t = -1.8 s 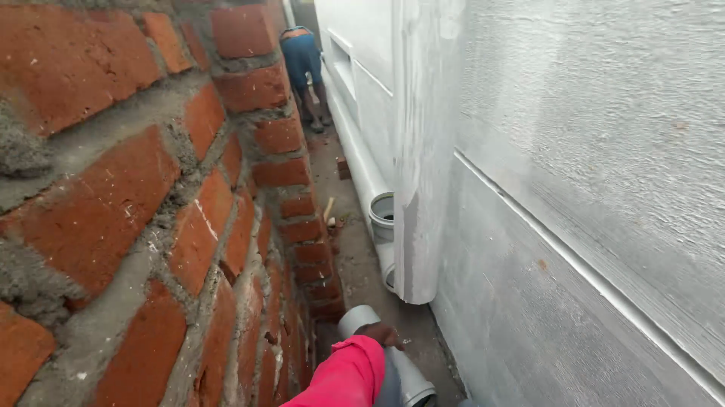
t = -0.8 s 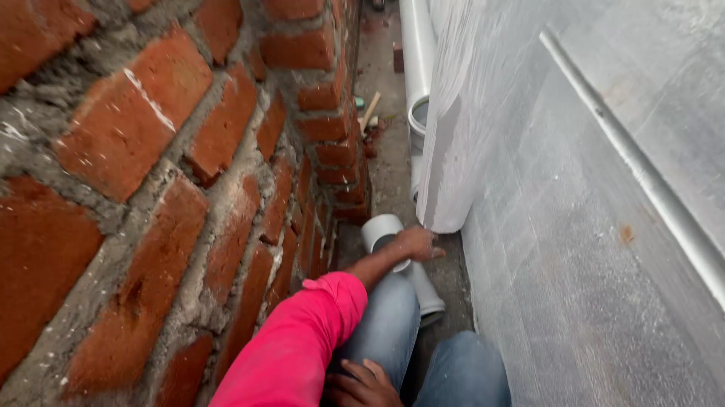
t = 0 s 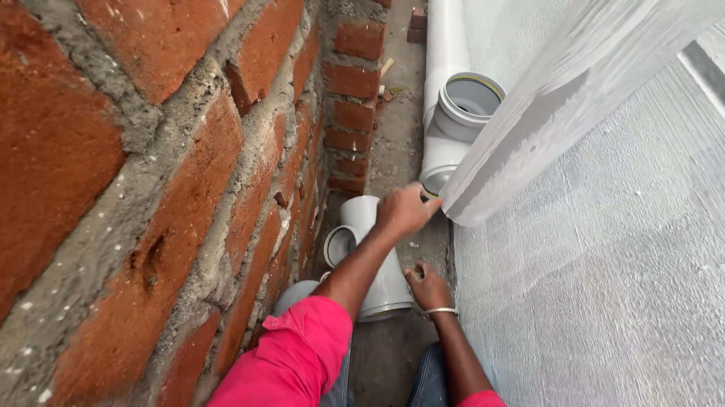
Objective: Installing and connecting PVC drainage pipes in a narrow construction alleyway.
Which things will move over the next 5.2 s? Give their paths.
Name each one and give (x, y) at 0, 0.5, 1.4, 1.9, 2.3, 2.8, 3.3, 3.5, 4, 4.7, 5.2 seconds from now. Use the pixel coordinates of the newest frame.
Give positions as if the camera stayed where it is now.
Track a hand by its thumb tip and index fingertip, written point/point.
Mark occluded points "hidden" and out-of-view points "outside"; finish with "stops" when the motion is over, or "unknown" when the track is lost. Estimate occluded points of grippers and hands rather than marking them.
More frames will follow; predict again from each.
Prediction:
left hand: (438, 207)/(420, 200) (449, 252)/(432, 238) (452, 255)/(437, 239) (451, 260)/(439, 240) (447, 264)/(438, 239) (448, 269)/(438, 243) (452, 266)/(443, 242) stops
right hand: (401, 274)/(413, 269) (386, 295)/(393, 285) (385, 294)/(394, 286) (383, 294)/(390, 285) (379, 293)/(386, 281) (380, 295)/(386, 282) (384, 294)/(393, 283) stops

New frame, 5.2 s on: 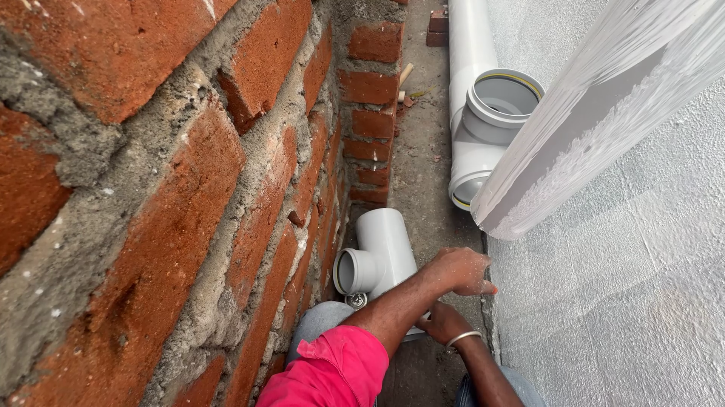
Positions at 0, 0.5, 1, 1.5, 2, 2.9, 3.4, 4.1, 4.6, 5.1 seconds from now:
left hand: (492, 293)/(483, 263) (492, 293)/(481, 265) (492, 293)/(482, 263) (492, 293)/(483, 262) (491, 291)/(483, 260) (466, 294)/(459, 263) (471, 299)/(464, 269) (478, 307)/(473, 277) stops
right hand: (414, 321)/(423, 310) (411, 323)/(421, 308) (410, 321)/(421, 308) (412, 321)/(421, 309) (411, 320)/(421, 308) (402, 307)/(411, 291) (404, 311)/(413, 293) (410, 309)/(424, 295) (407, 313)/(418, 305) (406, 311)/(417, 299)

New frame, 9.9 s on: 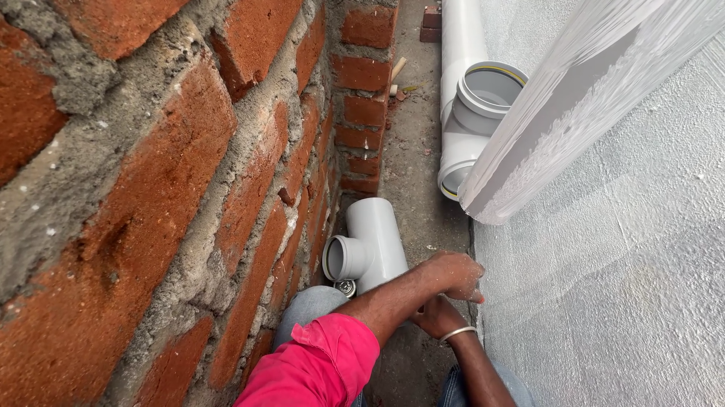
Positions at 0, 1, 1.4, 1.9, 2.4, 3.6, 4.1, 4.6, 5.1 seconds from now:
grey PVC tee pipe fitting: (376, 254) (376, 254) (376, 254) (376, 254) (376, 254) (376, 254) (376, 254) (386, 277) (415, 273)
left hand: (479, 304)/(470, 281) (479, 303)/(471, 280) (480, 303)/(472, 278) (480, 301)/(472, 278) (481, 302)/(471, 279) (483, 246)/(467, 229) (431, 186)/(419, 176) (433, 202)/(422, 192) (426, 198)/(416, 196)
right hand: (405, 313)/(414, 301) (405, 313)/(415, 297) (406, 312)/(416, 297) (407, 309)/(418, 294) (406, 308)/(417, 294) (407, 313)/(415, 298) (417, 308)/(425, 293) (396, 322)/(386, 295) (450, 317)/(453, 317)

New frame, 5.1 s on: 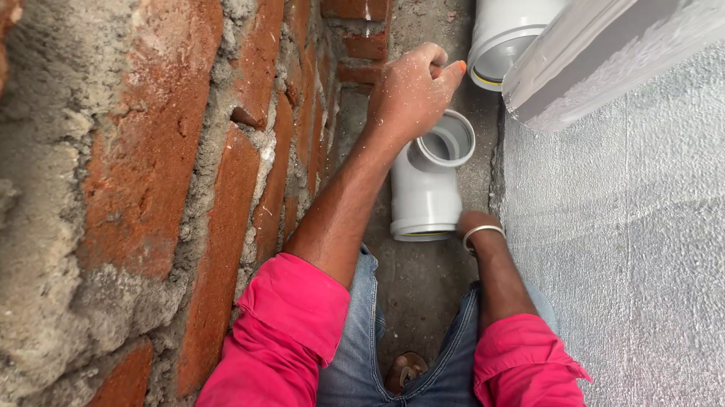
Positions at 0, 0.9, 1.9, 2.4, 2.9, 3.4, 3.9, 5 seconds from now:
grey PVC tee pipe fitting: (428, 172) (423, 170) (421, 186) (422, 192) stops
left hand: (461, 66)/(443, 64) (470, 82)/(447, 84) (513, 139)/(492, 120) (519, 176)/(496, 158) (516, 177)/(498, 151) (516, 186)/(503, 158) (514, 190)/(502, 161) (511, 192)/(504, 159)
right hand: (462, 217)/(464, 217) (433, 177)/(440, 157) (422, 190)/(430, 181) (420, 190)/(425, 181) (421, 192)/(424, 187) (416, 181)/(422, 168) (413, 183)/(420, 168) (413, 193)/(417, 184)

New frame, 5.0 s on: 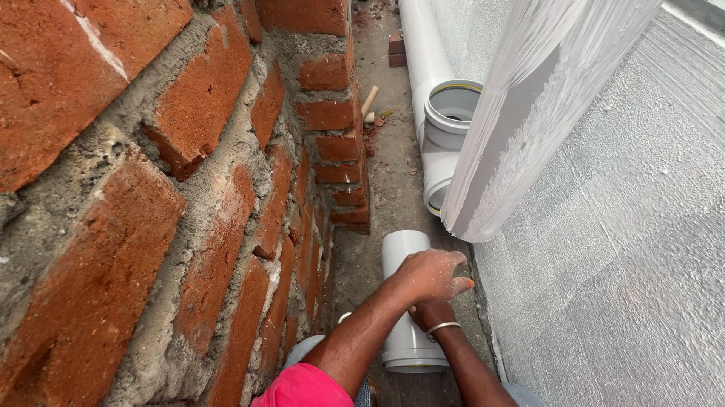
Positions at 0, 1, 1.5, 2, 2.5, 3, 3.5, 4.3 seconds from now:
grey PVC tee pipe fitting: (411, 305) (417, 308) (423, 292) (414, 282) (438, 318) (430, 299) (426, 332) (412, 355)
left hand: (469, 288)/(460, 262) (466, 281)/(456, 256) (463, 258)/(449, 241) (450, 266)/(438, 254) (442, 256)/(431, 242) (431, 242)/(418, 233) (425, 238)/(411, 229) (425, 238)/(413, 231)
right hand: (410, 306)/(413, 298) (411, 309)/(416, 291) (407, 300)/(416, 287) (405, 292)/(408, 286) (432, 320)/(438, 305) (434, 309)/(439, 301) (433, 336)/(439, 338) (422, 330)/(427, 326)

